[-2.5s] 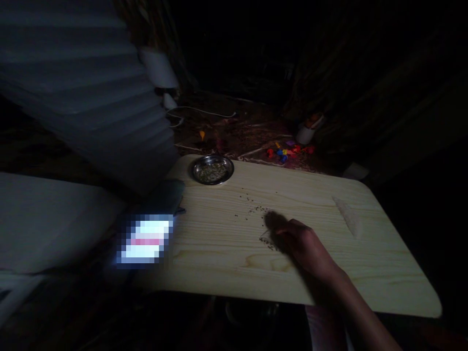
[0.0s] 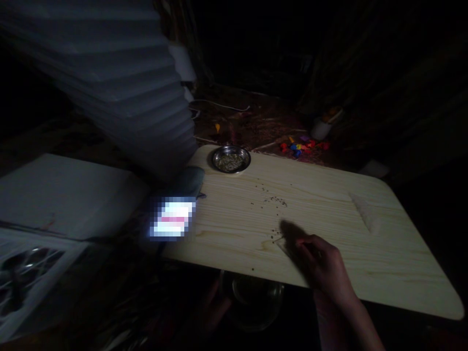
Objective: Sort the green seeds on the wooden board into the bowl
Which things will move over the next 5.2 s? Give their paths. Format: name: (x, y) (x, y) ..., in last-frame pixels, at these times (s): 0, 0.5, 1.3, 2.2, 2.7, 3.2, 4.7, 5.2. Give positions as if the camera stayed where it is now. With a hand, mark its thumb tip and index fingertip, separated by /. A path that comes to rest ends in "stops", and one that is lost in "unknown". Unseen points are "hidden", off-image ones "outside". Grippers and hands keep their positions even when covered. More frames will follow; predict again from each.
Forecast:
thin wooden stick: (285, 240) (272, 256) (307, 243) (311, 251) (297, 241) stops
large steel bowl: (252, 297) (252, 298) (261, 300) (267, 301) (260, 301) stops
left hand: (225, 293)/(223, 275) (223, 294)/(221, 275) (234, 297)/(235, 277) (242, 294)/(239, 278) (234, 295)/(231, 278) (237, 293)/(232, 277) (238, 290)/(236, 280) (238, 292)/(237, 276)
right hand: (301, 248)/(297, 247) (286, 259)/(282, 259) (323, 253)/(319, 250) (329, 260)/(325, 259) (313, 253)/(308, 248) (314, 255)/(309, 254) (316, 249)/(313, 248) (316, 251)/(313, 250)

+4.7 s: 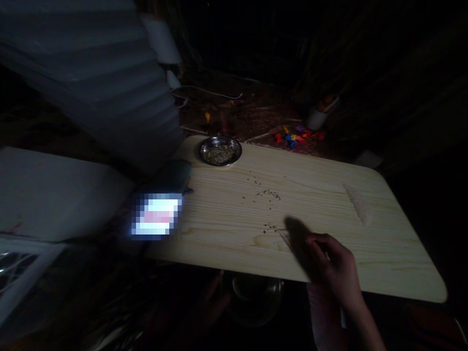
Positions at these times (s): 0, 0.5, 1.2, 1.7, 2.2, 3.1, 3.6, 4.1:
thin wooden stick: (292, 234) (291, 237) (287, 248) (279, 236) (275, 232) (256, 261) (270, 244) (265, 249)
left hand: (229, 286)/(228, 276) (230, 289)/(229, 272) (227, 291)/(226, 278) (222, 291)/(225, 269) stops
right hand: (309, 243)/(305, 242) (308, 245)/(305, 244) (303, 257)/(300, 256) (296, 246)/(293, 244) (291, 240)/(287, 240) (277, 264)/(271, 263) (287, 251)/(282, 251) (282, 262)/(275, 260)

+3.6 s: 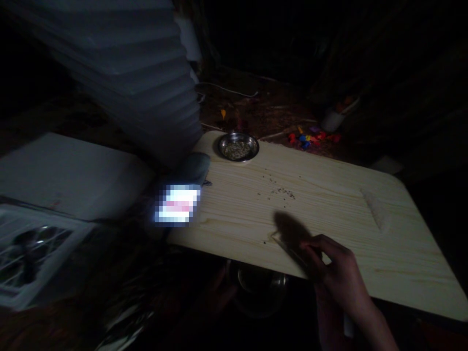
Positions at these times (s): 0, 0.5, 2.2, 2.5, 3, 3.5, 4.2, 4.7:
thin wooden stick: (286, 240) (280, 245) (287, 246) (278, 256) (276, 219) (262, 227) (293, 219) (286, 241)
large steel bowl: (258, 286) hidden (254, 284) (254, 285) (251, 284) (246, 282) (246, 283) (259, 289)
right hand: (303, 248)/(298, 248) (297, 258)/(291, 257) (305, 256)/(300, 253) (295, 263)/(288, 262) (292, 227)/(287, 226) (279, 234)/(273, 236) (308, 227)/(304, 223) (305, 251)/(299, 250)

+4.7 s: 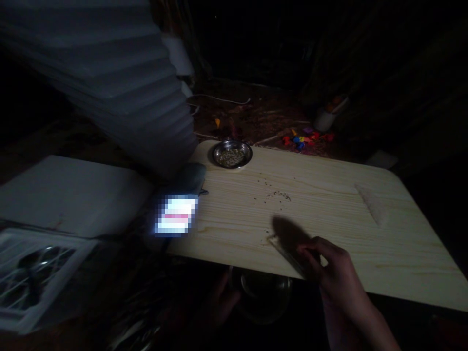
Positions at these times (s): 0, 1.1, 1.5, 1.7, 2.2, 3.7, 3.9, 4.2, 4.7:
thin wooden stick: (283, 243) (286, 249) (283, 258) (278, 253) (266, 247) (263, 244) (260, 242) (259, 252) (239, 260)
large steel bowl: (261, 293) (260, 294) (260, 295) (257, 294) (255, 292) (250, 290) (249, 290) (249, 290) (246, 290)
left hand: (236, 288)/(231, 268) (235, 292)/(231, 269) (237, 293)/(232, 271) (232, 294)/(228, 271) (228, 292)/(226, 270) (221, 292)/(218, 274) (222, 292)/(223, 271) (221, 293)/(222, 272) (219, 296)/(218, 276)
right hand: (302, 252)/(296, 251) (298, 256)/(292, 255) (302, 266)/(295, 264) (294, 262)/(287, 262) (281, 253)/(273, 255) (277, 251)/(270, 251) (275, 252)/(268, 253) (268, 258)/(261, 259) (260, 268)/(251, 273)

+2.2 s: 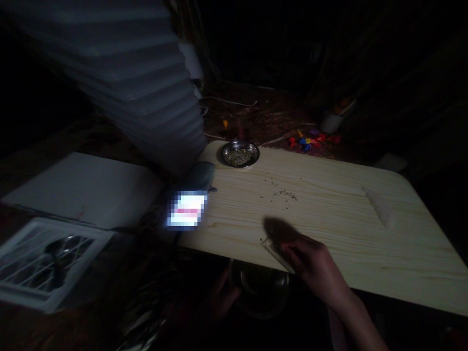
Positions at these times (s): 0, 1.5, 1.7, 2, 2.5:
thin wooden stick: (273, 243) (270, 239) (267, 238) (265, 246) (247, 253)
large steel bowl: (260, 287) (256, 285) (255, 284) (255, 285) (251, 285)
left hand: (235, 285)/(232, 265) (228, 285)/(224, 268) (229, 284)/(230, 265) (228, 286)/(229, 266) (225, 289)/(225, 271)
right hand: (287, 249)/(279, 250) (284, 246)/(277, 246) (281, 246)/(275, 248) (275, 252)/(267, 253) (267, 262)/(258, 266)

